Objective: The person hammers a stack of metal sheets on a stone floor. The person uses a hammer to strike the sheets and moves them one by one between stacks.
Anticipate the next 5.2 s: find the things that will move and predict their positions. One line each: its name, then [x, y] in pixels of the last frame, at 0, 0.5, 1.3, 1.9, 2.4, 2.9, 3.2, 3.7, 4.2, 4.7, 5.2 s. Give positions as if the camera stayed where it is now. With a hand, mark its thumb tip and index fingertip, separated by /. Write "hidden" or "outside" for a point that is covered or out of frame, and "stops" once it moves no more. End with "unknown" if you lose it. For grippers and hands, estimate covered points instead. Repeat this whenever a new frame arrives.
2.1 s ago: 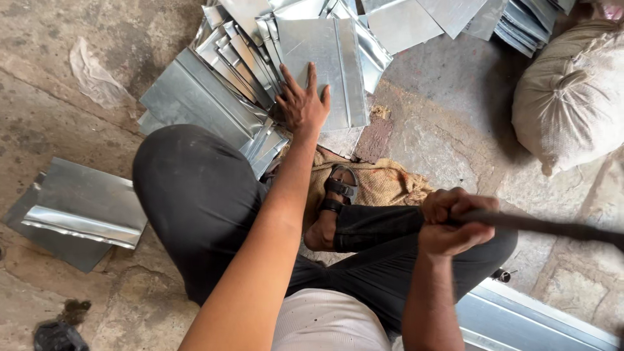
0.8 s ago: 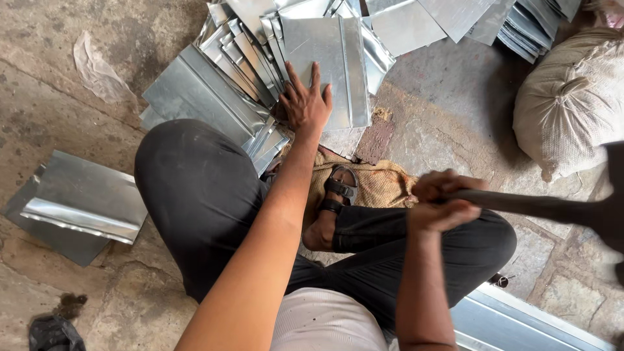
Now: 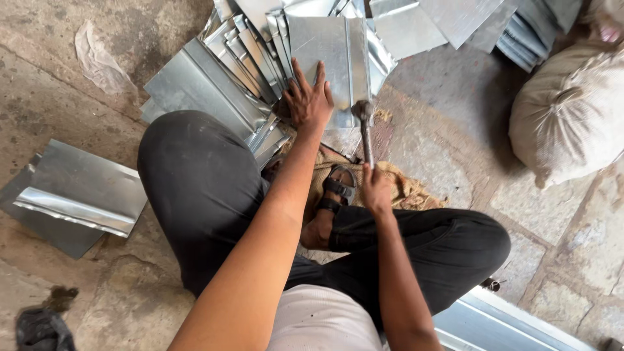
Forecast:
hammer: [367, 137] [404, 136] [411, 124] [411, 147] [387, 145] [400, 159] [399, 159] [399, 162] [400, 164] [399, 155] [395, 152]
seamed metal sheet: [330, 70] [330, 72] [331, 70] [342, 71] [331, 63] [338, 88] [332, 94] [329, 92] [340, 86] [347, 71] [343, 71]
left hand: [327, 82]/[319, 60] [325, 85]/[318, 63] [321, 89]/[315, 61] [331, 86]/[324, 59] [324, 80]/[318, 56] [329, 101]/[330, 82] [346, 109]/[322, 75] [361, 133]/[346, 81] [345, 128]/[365, 113] [348, 100]/[350, 79] [323, 72]/[296, 60]
right hand: [367, 162]/[366, 168] [388, 159]/[377, 168] [398, 167]/[383, 182] [395, 182]/[385, 192] [380, 173]/[373, 184] [387, 178]/[383, 190] [389, 177]/[382, 189] [397, 175]/[384, 187] [399, 178]/[383, 189] [391, 174]/[380, 187] [382, 173]/[377, 186]

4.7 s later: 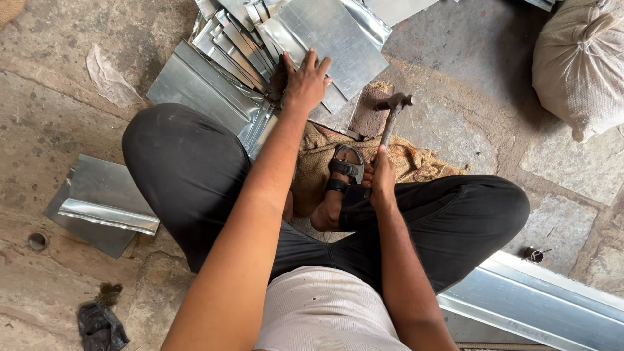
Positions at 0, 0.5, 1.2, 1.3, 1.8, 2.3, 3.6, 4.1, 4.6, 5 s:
hammer: [389, 127] [385, 125] [341, 131] [340, 129] [373, 112] [483, 216] [484, 173] [482, 126] [432, 78] [342, 110]
left hand: [332, 80]/[331, 58] [307, 57]/[280, 50] [310, 51]/[288, 42] [311, 51]/[294, 45] [308, 50]/[289, 43] [319, 59]/[294, 49] [313, 56]/[294, 45] [312, 56]/[293, 45] stops
right hand: [383, 147]/[374, 162] [374, 147]/[371, 161] [344, 160]/[347, 171] [341, 158]/[344, 170] [368, 145]/[361, 159] [420, 204]/[396, 179] [427, 155]/[423, 143] [433, 153]/[414, 143] [399, 120]/[387, 130] [351, 133]/[354, 146]

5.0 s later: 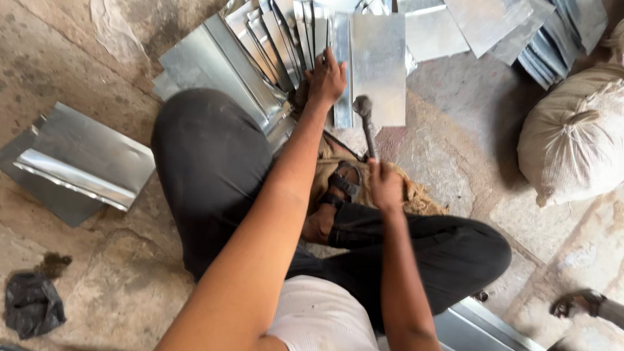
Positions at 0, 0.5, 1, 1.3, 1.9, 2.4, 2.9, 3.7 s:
hammer: [370, 135] [383, 138] [468, 148] [412, 119] [416, 126] [393, 135] [392, 146] [384, 155]
left hand: [343, 64]/[328, 46] [343, 63]/[329, 47] [340, 63]/[327, 48] [342, 62]/[327, 47] [340, 64]/[326, 45] [337, 59]/[325, 46] [337, 58]/[325, 44] [325, 69]/[304, 47]
right hand: [375, 160]/[371, 172] [376, 159]/[370, 159] [423, 164]/[404, 165] [405, 159]/[391, 174] [409, 165]/[394, 179] [391, 169]/[379, 183] [390, 179]/[376, 191] [380, 179]/[370, 191]

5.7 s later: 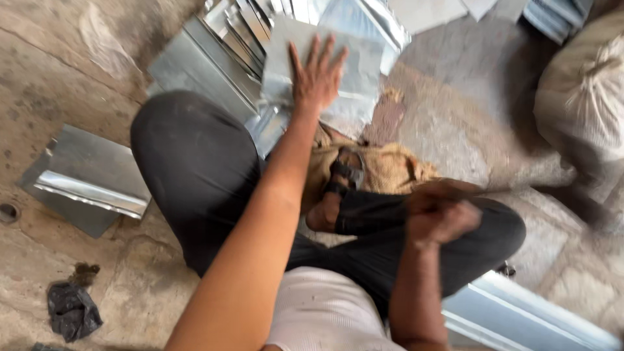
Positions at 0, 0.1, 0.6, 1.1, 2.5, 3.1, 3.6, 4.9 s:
hammer: [517, 191] [566, 270] [499, 109] [421, 99] [426, 95] [374, 115] [393, 109] [398, 114]
seamed metal sheet: [324, 70] [321, 63] [315, 57] [317, 65] [320, 61] [318, 64] [318, 59] [328, 52]
left hand: [338, 71]/[343, 47] [338, 67]/[342, 41] [336, 65]/[332, 38] [335, 62]/[330, 34] [338, 66]/[330, 38] [338, 66]/[330, 38] [339, 64]/[331, 36] [320, 55]/[283, 60]
right hand: [466, 207]/[440, 205] [515, 260]/[495, 224] [460, 150]/[439, 156] [413, 142]/[396, 160] [411, 144]/[399, 160] [380, 143]/[374, 154] [388, 142]/[380, 153] [389, 146]/[378, 158]

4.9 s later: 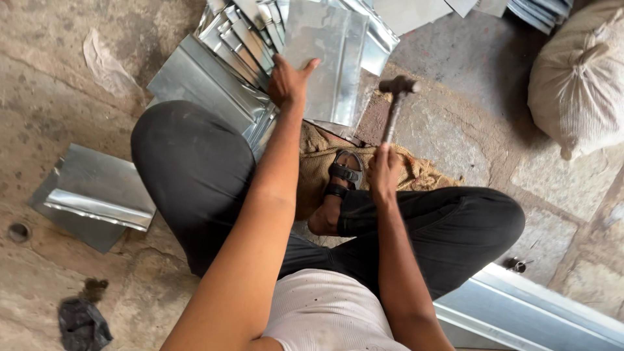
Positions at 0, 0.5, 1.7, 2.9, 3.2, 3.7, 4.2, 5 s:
hammer: [393, 115] [448, 178] [368, 124] [403, 111] [386, 100] [378, 112] [359, 137] [374, 129]
left hand: [317, 63]/[283, 69] [318, 62]/[284, 67] [314, 61]/[281, 64] [312, 51]/[275, 51] [307, 49]/[277, 54] [306, 50]/[278, 55] [310, 50]/[283, 57] [297, 46]/[275, 55]
right hand: [385, 145]/[376, 157] [378, 152]/[382, 148] [359, 144]/[358, 155] [380, 148]/[373, 161] [384, 146]/[375, 159] [371, 156]/[365, 170] [367, 159]/[365, 167] [366, 156]/[369, 163]

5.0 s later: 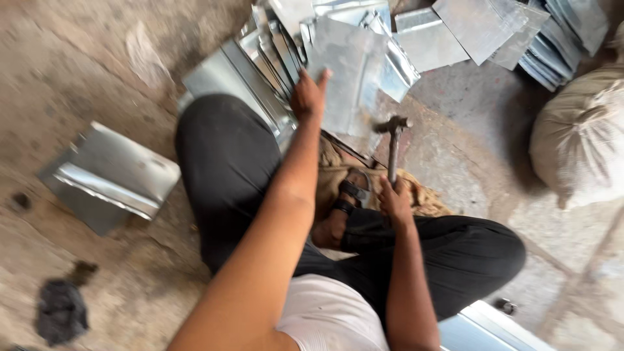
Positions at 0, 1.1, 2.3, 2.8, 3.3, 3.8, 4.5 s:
hammer: [393, 152] [412, 163] [504, 175] [418, 118] [396, 125] [410, 102] [414, 112]
seamed metal sheet: [346, 76] [395, 102] [359, 129] [358, 124] [359, 126] [354, 119] [367, 126]
left hand: [329, 67]/[306, 73] [384, 122]/[392, 119] [348, 153]/[367, 137] [349, 149]/[366, 132] [349, 150]/[366, 132] [354, 160]/[363, 134] [354, 153]/[372, 133]
right hand: [382, 177]/[384, 184] [417, 174]/[403, 173] [456, 180]/[438, 170] [402, 155]/[394, 159] [400, 156]/[393, 170] [402, 144]/[390, 153] [407, 153]/[398, 167]

